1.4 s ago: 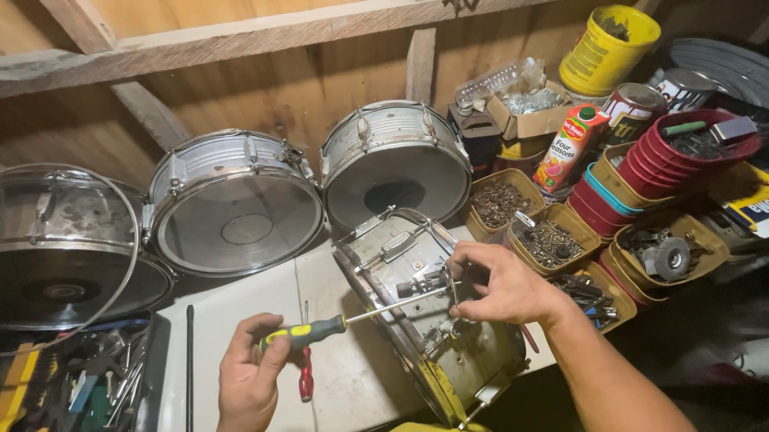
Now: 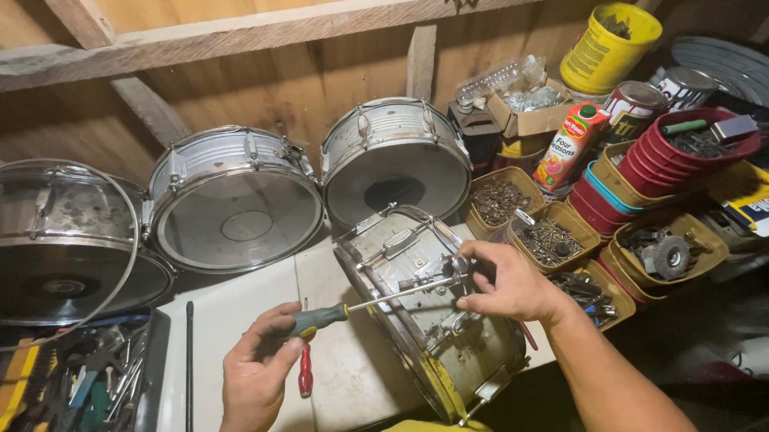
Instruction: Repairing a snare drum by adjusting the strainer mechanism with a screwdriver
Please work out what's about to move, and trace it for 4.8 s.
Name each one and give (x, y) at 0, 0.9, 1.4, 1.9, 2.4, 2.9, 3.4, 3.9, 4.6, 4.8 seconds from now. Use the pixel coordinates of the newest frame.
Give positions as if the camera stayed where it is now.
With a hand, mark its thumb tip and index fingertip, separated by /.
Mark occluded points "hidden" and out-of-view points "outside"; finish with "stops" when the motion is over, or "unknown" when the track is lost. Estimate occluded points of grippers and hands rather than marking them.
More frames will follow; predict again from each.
gray and yellow screwdriver: (332, 314) (334, 314) (332, 312) (333, 311) (333, 315) (333, 316) (327, 319) (323, 312) (319, 317) (315, 314)
left hand: (299, 342)/(296, 325) (287, 317)/(301, 312) (298, 331)/(293, 312) (302, 329)/(303, 304) (305, 333)/(306, 309) (283, 312)/(306, 317) (277, 310)/(301, 316) (277, 307)/(292, 313) (276, 316)/(292, 320) (284, 332)/(275, 311)
right hand: (457, 303)/(459, 278) (460, 303)/(463, 281) (458, 303)/(458, 281) (457, 303)/(458, 280) (460, 305)/(458, 280) (461, 304)/(456, 280) (455, 304)/(453, 282) (452, 299)/(446, 279) (439, 297)/(438, 276) (441, 296)/(436, 276)

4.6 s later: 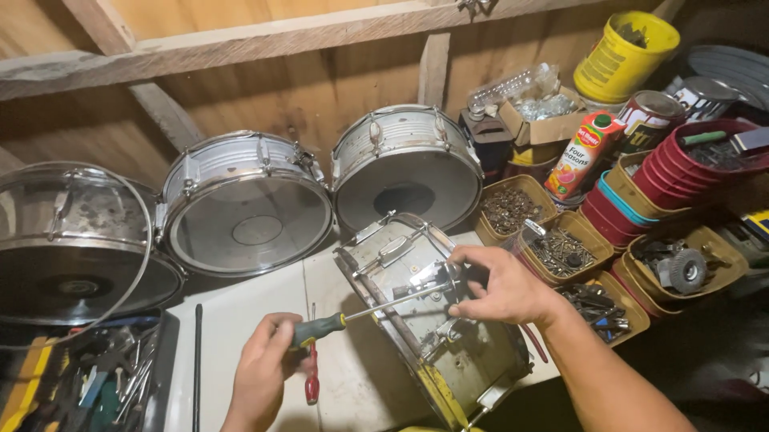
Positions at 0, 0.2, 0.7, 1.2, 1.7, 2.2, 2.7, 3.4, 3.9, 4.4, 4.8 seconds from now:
left hand: (286, 322)/(302, 326) (294, 339)/(285, 317) (294, 335)/(286, 319) (295, 345)/(290, 323) (280, 328)/(298, 333) (267, 312)/(289, 315) (273, 309)/(293, 320) (282, 322)/(289, 313) (285, 335)/(286, 320) stops
right hand: (451, 308)/(450, 286) (453, 306)/(447, 285) (451, 308)/(447, 285) (450, 309)/(448, 286) (450, 309)/(446, 288) (452, 308)/(447, 287) (450, 306)/(448, 284) (451, 307)/(446, 281) (453, 297)/(452, 280) (457, 279)/(453, 274) (457, 271)/(448, 267)

